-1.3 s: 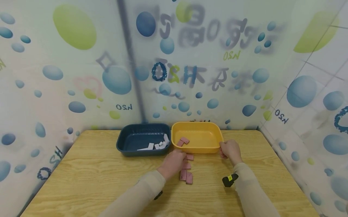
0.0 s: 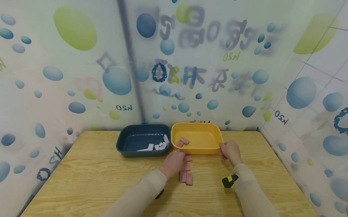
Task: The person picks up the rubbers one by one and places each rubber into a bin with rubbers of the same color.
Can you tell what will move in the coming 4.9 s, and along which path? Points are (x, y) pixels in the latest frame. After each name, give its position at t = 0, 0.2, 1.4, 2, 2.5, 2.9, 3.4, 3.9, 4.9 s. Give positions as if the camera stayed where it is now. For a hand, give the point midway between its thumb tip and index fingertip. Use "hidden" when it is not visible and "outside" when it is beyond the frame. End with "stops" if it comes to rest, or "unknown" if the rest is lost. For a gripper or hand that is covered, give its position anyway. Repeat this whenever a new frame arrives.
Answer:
pink rubber: (188, 159) (186, 159) (187, 156) (188, 151) (187, 148) (188, 145) (189, 142) (191, 140) (194, 141)
left hand: (185, 157) (182, 160) (181, 159) (180, 152) (181, 150) (182, 148) (183, 145) (185, 143) (189, 144)

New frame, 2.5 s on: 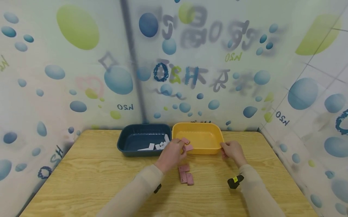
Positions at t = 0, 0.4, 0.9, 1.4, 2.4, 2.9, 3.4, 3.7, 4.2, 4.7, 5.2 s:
pink rubber: (188, 148) (189, 145) (190, 142) (192, 140) (195, 141) (194, 143) (194, 145) stops
left hand: (182, 150) (183, 148) (184, 145) (186, 143) (190, 144) (190, 145) (191, 146) (190, 144) (187, 141) (185, 141) (185, 148)

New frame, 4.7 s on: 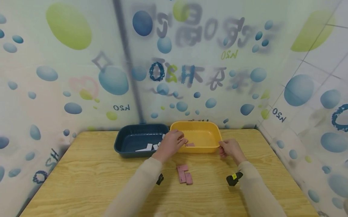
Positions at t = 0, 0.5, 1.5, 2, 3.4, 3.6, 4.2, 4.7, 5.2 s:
pink rubber: (183, 168) (183, 168) (183, 168) (184, 168) (188, 160) (190, 158) (193, 150) (192, 148) (195, 144)
left hand: (183, 140) (183, 148) (179, 169) (179, 168) (182, 162) (182, 160) (186, 153) (186, 151) (190, 147)

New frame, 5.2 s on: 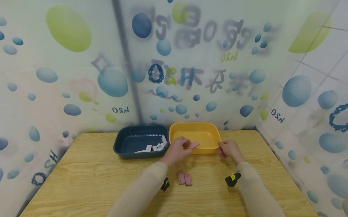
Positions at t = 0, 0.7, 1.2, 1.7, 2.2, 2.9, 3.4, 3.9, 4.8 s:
left hand: (189, 148) (192, 146) (193, 144) (193, 145) (192, 144) (194, 147) (190, 143) (185, 147) (177, 164)

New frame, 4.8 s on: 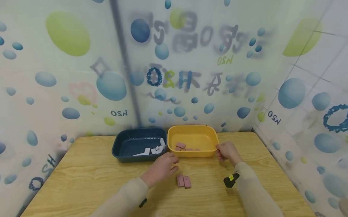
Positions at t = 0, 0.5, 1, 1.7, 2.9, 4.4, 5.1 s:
pink rubber: (180, 180) (180, 180) (180, 180) (180, 181) (179, 181) (185, 148) (187, 143)
left hand: (175, 166) (175, 174) (175, 176) (176, 179) (174, 178) (179, 151) (182, 146)

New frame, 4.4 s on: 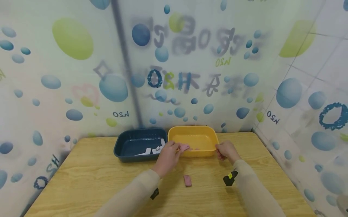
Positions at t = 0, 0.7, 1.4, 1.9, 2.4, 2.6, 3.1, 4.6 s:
pink rubber: (184, 147) (186, 143) (188, 140) (189, 139) (189, 142) (188, 144) (188, 146) hidden
left hand: (179, 150) (182, 146) (184, 143) (185, 142) (185, 144) (185, 145) (186, 145) (188, 154)

